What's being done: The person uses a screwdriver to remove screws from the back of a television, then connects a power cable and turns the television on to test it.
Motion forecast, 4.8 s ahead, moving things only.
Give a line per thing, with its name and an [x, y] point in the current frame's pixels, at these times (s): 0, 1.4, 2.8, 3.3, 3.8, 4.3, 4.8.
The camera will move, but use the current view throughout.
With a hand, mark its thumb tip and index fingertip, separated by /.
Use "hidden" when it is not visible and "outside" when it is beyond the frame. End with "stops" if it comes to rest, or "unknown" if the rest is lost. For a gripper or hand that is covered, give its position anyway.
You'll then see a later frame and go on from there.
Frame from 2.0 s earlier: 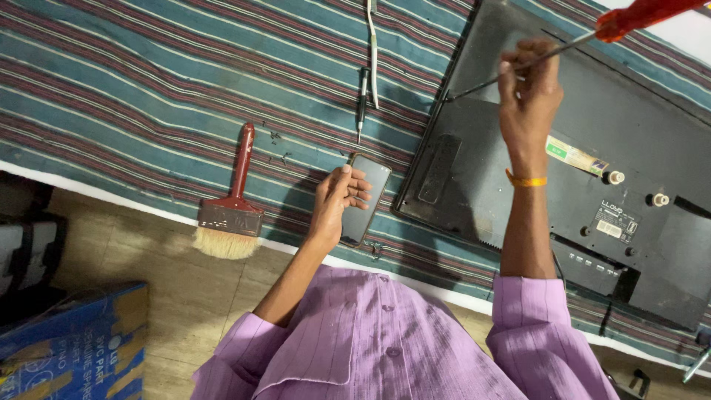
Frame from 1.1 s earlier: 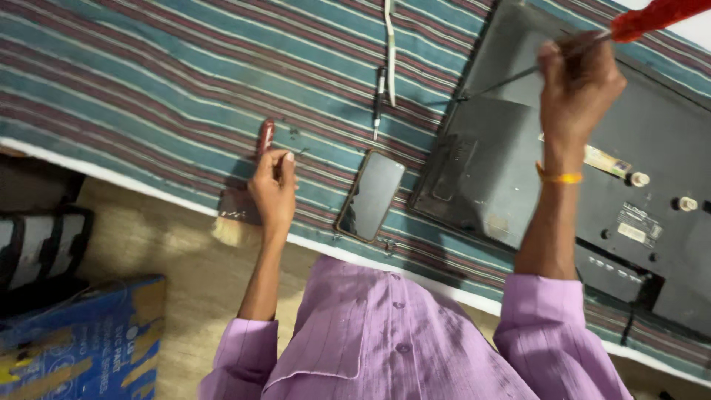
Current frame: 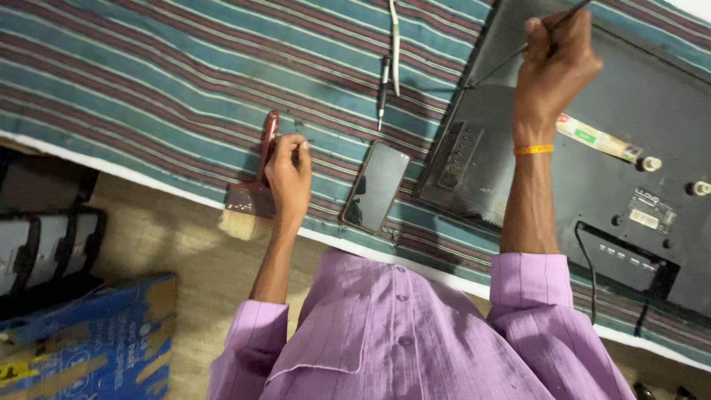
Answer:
long red-handled screwdriver: [580, 6] [609, 191] [552, 200] [548, 184] [542, 192] [544, 198] [542, 206]
left hand: [305, 145]/[302, 142] [384, 159]/[396, 160] [303, 148]/[299, 148] [295, 146]/[291, 148] [287, 144]/[282, 143] [306, 153]/[295, 136] [312, 150]/[304, 139]
right hand: [539, 13]/[550, 30] [526, 173]/[535, 175] [478, 190]/[487, 192] [486, 195]/[487, 177] [473, 176]/[476, 172] [479, 179]/[498, 199] [486, 182]/[487, 182]

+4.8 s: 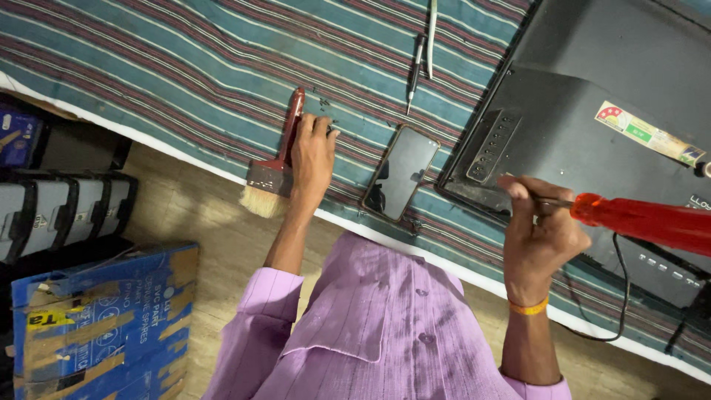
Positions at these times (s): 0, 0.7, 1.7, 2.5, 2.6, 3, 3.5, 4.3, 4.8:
long red-handled screwdriver: [583, 208] [575, 204] [580, 204] [595, 206] [596, 206] [592, 199] [596, 205] [599, 208] [644, 246]
left hand: [336, 131]/[328, 119] [307, 117]/[308, 116] [287, 89]/[295, 89] [308, 72]/[312, 75] [296, 73]/[302, 75] [326, 105]/[324, 95] [324, 95]/[321, 93] [326, 102]/[318, 94] [338, 102]/[344, 100]
right hand: [521, 176]/[523, 176] [514, 179]/[513, 189] [523, 178]/[518, 191] [538, 182]/[531, 191] [540, 183]/[533, 192] [538, 178]/[531, 188] [540, 184]/[534, 191] [539, 182]/[533, 192] [555, 203]/[566, 212]

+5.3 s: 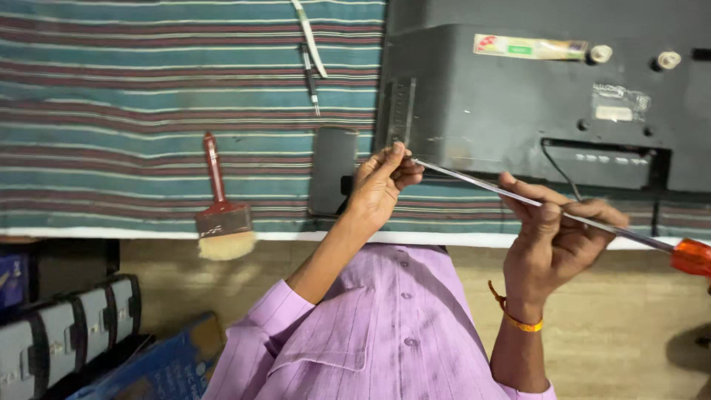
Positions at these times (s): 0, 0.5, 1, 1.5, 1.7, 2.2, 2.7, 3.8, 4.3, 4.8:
long red-handled screwdriver: [617, 231] outside outside outside outside outside outside outside outside outside
left hand: [395, 149]/[404, 155] [491, 166]/[497, 172] [596, 184]/[590, 198] [637, 201]/[649, 199] [661, 195]/[666, 196] outside outside outside outside outside
right hand: [555, 202]/[570, 213] [700, 229]/[710, 239] outside outside outside outside outside outside outside outside

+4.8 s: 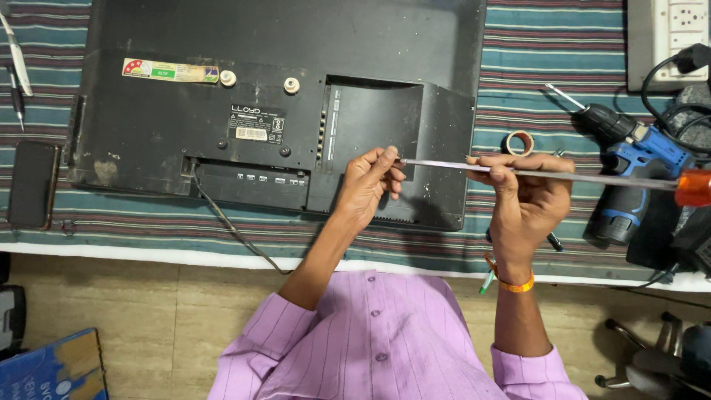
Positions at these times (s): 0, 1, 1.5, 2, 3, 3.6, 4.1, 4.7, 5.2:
long red-handled screwdriver: [620, 181] [630, 25] [582, 17] [585, 16] [575, 18] outside [579, 3] [608, 222] [597, 260]
left hand: [390, 150]/[397, 164] [372, 170]/[385, 183] [372, 169]/[389, 181] [375, 170]/[393, 172] [386, 177]/[400, 173] [386, 176]/[400, 174] [389, 176]/[398, 168] [360, 179]/[375, 183] [367, 196]/[379, 196]
right hand: [503, 163]/[521, 165] [537, 59]/[545, 61] [514, 53]/[526, 57] [522, 52]/[528, 47] [529, 43]/[533, 54] [546, 37]/[557, 20] [523, 41]/[529, 46] [516, 204]/[533, 201] [510, 233]/[527, 234]

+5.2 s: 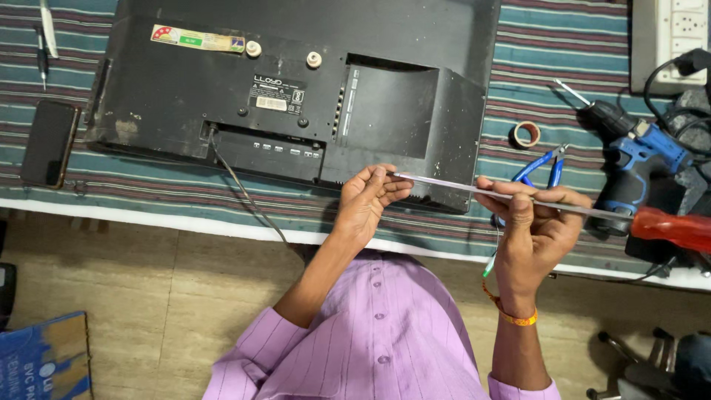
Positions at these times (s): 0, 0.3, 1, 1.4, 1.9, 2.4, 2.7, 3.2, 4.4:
long red-handled screwdriver: [605, 214] [601, 233] [627, 201] [621, 194] [604, 186] [601, 166] [594, 173] [595, 181] [608, 207]
left hand: [380, 168]/[392, 169] [380, 171]/[395, 176] [395, 217]/[409, 218] [390, 221]/[406, 229] [390, 222]/[406, 231] [389, 221]/[407, 230] [388, 225]/[406, 223] [386, 221]/[402, 221] [377, 211]/[384, 218]
right hand: [522, 192]/[538, 194] [513, 207]/[532, 212] [547, 192]/[561, 198] [539, 188]/[556, 193] [522, 184]/[540, 186] [521, 174]/[535, 177] [526, 175]/[536, 176] [533, 185]/[541, 171] [582, 194]/[595, 200]

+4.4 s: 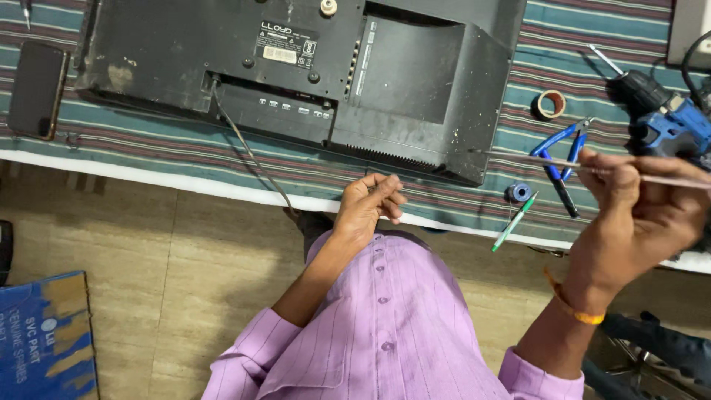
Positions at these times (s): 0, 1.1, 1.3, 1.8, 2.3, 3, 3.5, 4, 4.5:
long red-handled screwdriver: [650, 179] [597, 202] [596, 201] [597, 191] [600, 190] [694, 65] [670, 52] [670, 32] [638, 49]
left hand: [390, 178]/[395, 186] [365, 168]/[378, 163] [360, 160]/[374, 167] [372, 161]/[382, 174] [364, 152]/[389, 176] [369, 184]/[386, 192] [370, 188]/[387, 193] [373, 185]/[390, 192] [358, 184]/[375, 196]
right hand: [622, 164]/[636, 170] [557, 186]/[564, 190] [546, 185]/[556, 190] [520, 183]/[534, 181] [523, 173]/[536, 178] [620, 67]/[630, 76] [595, 65]/[599, 70] [593, 55]/[596, 47] [586, 58]/[587, 61]

